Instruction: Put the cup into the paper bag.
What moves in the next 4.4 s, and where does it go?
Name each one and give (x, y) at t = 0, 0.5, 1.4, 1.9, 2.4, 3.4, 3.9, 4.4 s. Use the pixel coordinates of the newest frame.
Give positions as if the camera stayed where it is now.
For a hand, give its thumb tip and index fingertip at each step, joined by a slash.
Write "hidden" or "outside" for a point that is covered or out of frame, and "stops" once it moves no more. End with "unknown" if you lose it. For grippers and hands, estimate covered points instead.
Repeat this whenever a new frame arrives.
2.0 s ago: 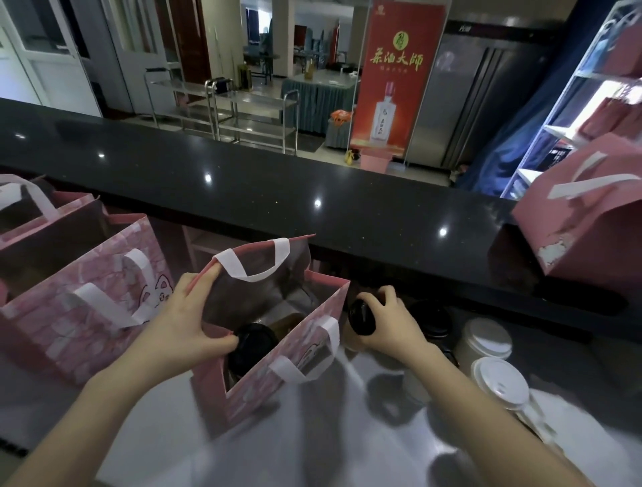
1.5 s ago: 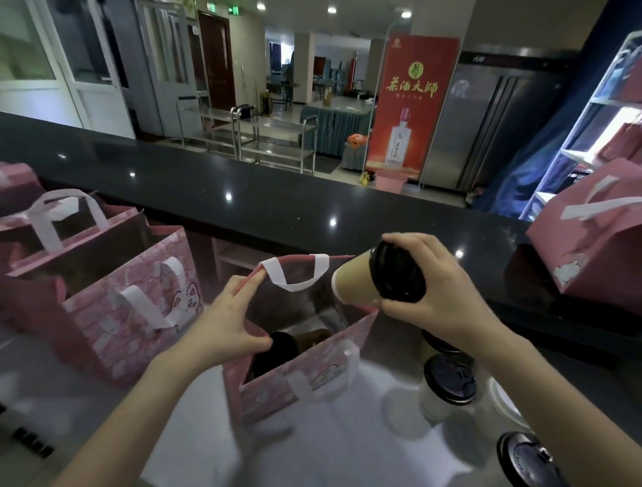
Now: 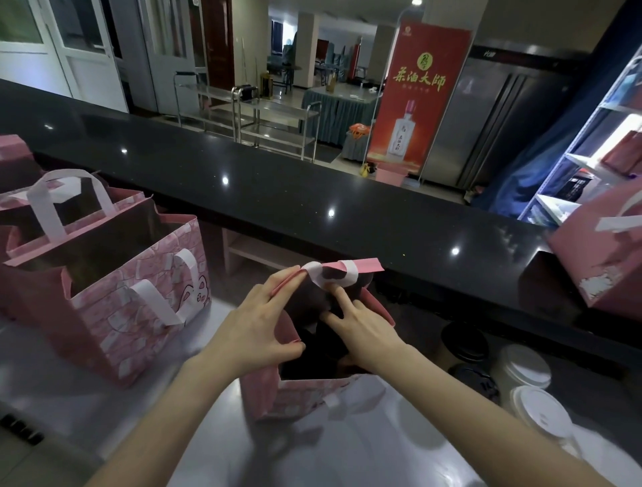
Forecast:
pink patterned bag with white handles: (313, 346) (323, 349) (334, 345) (336, 347) (330, 344) (328, 335) (318, 333) (322, 324)
brown paper cup with black lid: (331, 339) (340, 336) (344, 341) (343, 352) (329, 341) (311, 323) (309, 309) (325, 310)
left hand: (305, 344)/(307, 268) (295, 333)/(293, 257) (283, 348)/(290, 253) (287, 351)/(300, 259) (293, 337)/(302, 252) (278, 317)/(293, 241) (271, 281)/(282, 236) (272, 270)/(294, 242)
right hand: (340, 354)/(322, 313) (338, 367)/(321, 321) (341, 366)/(333, 315) (350, 373)/(334, 327) (337, 359)/(325, 313) (323, 328)/(306, 297) (316, 323)/(309, 291) (360, 342)/(368, 333)

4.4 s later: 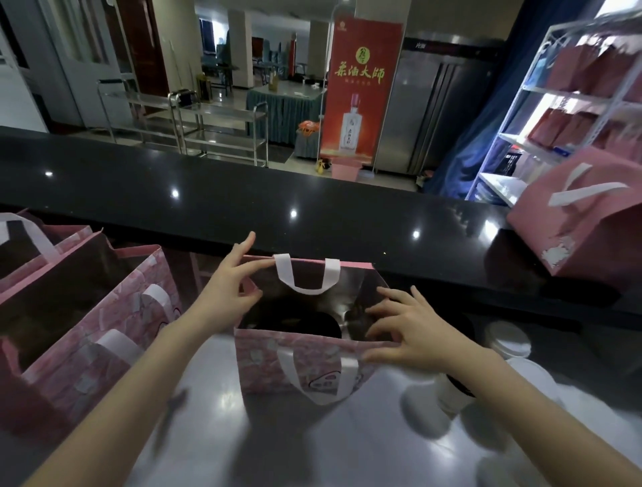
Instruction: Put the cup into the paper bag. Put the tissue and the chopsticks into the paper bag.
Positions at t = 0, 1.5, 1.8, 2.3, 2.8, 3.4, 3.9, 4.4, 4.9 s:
pink patterned bag with white handles: (309, 331) (272, 328) (272, 328) (272, 328) (272, 328) (272, 328) (272, 328) (272, 328) (336, 347)
white tissue: hidden (562, 414) (562, 414) (569, 421) (576, 424) (640, 400) (549, 355) (387, 274) (336, 311)
left hand: (257, 292)/(277, 259) (575, 392)/(597, 384) outside (595, 445)/(597, 412) (601, 448)/(599, 407) outside (553, 344)/(556, 337) (309, 294)/(318, 279) (321, 352)/(319, 275)
right hand: (364, 353)/(367, 340) (631, 411)/(621, 397) outside (630, 474)/(623, 449) (634, 466)/(628, 446) outside (591, 352)/(630, 366) (418, 262)/(410, 257) (351, 311)/(344, 305)

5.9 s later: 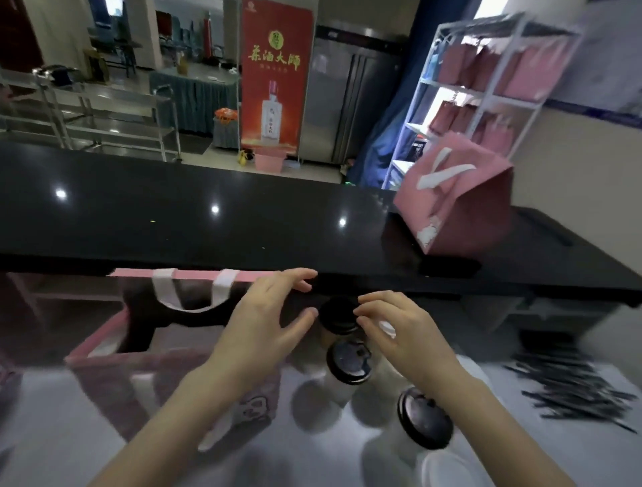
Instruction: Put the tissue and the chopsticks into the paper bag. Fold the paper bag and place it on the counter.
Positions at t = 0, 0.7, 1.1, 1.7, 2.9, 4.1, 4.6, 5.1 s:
pink patterned bag with white handles: (176, 351) (176, 351) (176, 351) (176, 351) (176, 351) (198, 342) (160, 353) (150, 370)
wrapped black chopsticks: hidden (578, 401) (556, 407) (571, 399) (185, 317) hidden hidden hidden
left hand: (313, 313)/(317, 273) (561, 388)/(557, 375) (551, 411)/(542, 397) (577, 403)/(573, 393) (141, 331)/(140, 307) (152, 325)/(141, 285) (154, 317)/(133, 291) (126, 328)/(128, 320)
right hand: (361, 320)/(358, 316) (605, 411)/(594, 394) (578, 411)/(564, 397) (579, 410)/(583, 403) (233, 308)/(223, 302) (226, 259)/(231, 262) (236, 322)/(223, 274) (250, 331)/(240, 315)

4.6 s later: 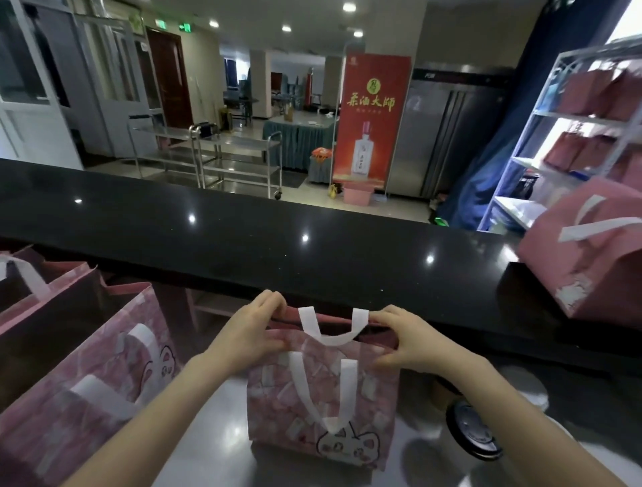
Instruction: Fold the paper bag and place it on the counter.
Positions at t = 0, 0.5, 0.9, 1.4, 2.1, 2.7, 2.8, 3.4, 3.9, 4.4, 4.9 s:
pink patterned bag with white handles: (323, 387) (317, 399) (318, 404) (324, 407) (328, 407) (329, 405) (325, 401) (316, 410) (316, 437) outside outside
left hand: (298, 346)/(287, 321) (273, 351)/(277, 345) (283, 352)/(287, 346) (298, 353)/(302, 341) (313, 364)/(309, 354) (274, 363)/(278, 355) (268, 371)/(272, 363) (252, 401)/(266, 391) outside/(271, 442) outside (550, 476)/(512, 390)
right hand: (369, 364)/(355, 315) (378, 375)/(370, 358) (376, 360)/(376, 356) (370, 357)/(368, 354) (361, 361)/(349, 345) (394, 362)/(389, 352) (392, 366)/(397, 333) outside/(337, 409) outside/(348, 455) outside outside

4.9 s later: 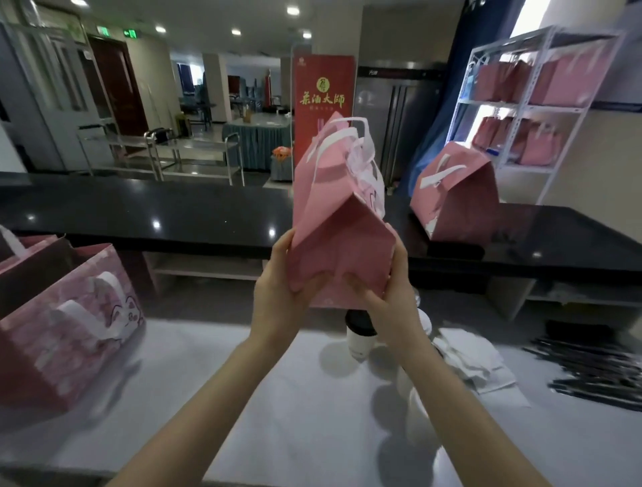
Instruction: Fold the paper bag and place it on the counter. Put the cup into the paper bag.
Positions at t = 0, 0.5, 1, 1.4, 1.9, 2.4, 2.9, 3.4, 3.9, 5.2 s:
pink patterned bag with white handles: (339, 216) (378, 209) (383, 196) (380, 194) stops
pink patterned bag with white handles: (65, 321) (65, 321) (65, 321) (65, 321) (65, 321) (65, 321) (67, 319) (190, 318) (267, 318) (225, 325)
white paper cup with black lid: (361, 333) (361, 333) (361, 333) (361, 333) (361, 333) (361, 333) (361, 333) (361, 333) (361, 333) (257, 244)
left hand: (328, 275)/(298, 229) (363, 229)/(349, 196) (369, 211)/(358, 182) (350, 215)/(337, 187) (238, 279)/(242, 270) outside outside (141, 292)/(133, 271) (246, 303)/(237, 280) (196, 310)/(181, 271)
right hand: (345, 276)/(384, 225) (382, 231)/(408, 199) (386, 212)/(415, 194) (388, 214)/(406, 199) (270, 276)/(267, 269) (48, 313)/(51, 291) (28, 326)/(39, 317) (194, 328)/(200, 326) (302, 321)/(301, 302) (250, 261)/(248, 216)

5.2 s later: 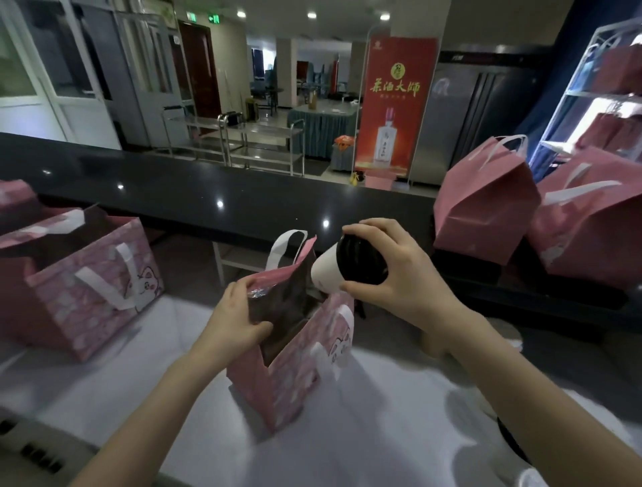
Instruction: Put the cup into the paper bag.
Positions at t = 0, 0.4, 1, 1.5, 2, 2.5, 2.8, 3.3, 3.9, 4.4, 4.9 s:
pink patterned bag with white handles: (291, 336) (285, 326) (289, 327) (290, 325) (285, 326) (284, 321) (272, 317) (272, 317) (272, 317) (276, 325) (279, 327)
white paper cup with black lid: (349, 263) (274, 319) (250, 350) (258, 358) (255, 352) hidden hidden hidden hidden hidden (262, 336)
white paper cup with white lid: (509, 384) (509, 384) (509, 384) (509, 384) (509, 384) (509, 384) (506, 380) (502, 374) (462, 336) (319, 254) (292, 298)
left hand: (269, 324)/(256, 277) (245, 328)/(240, 262) (235, 339)/(237, 270) (226, 334)/(227, 268) (228, 325)/(228, 265) (255, 290)/(257, 258) (385, 318)/(399, 300) (489, 394)/(493, 359) (404, 321)/(414, 301) (225, 292)/(222, 272) (245, 342)/(234, 272)
right hand: (344, 288)/(347, 231) (265, 335)/(260, 281) (254, 371)/(238, 328) (264, 374)/(244, 335) (258, 373)/(240, 333) (341, 304)/(337, 297) (459, 348)/(454, 337) (492, 384)/(511, 360) (459, 352)/(474, 318) (304, 281)/(318, 225) (284, 318)/(282, 270)

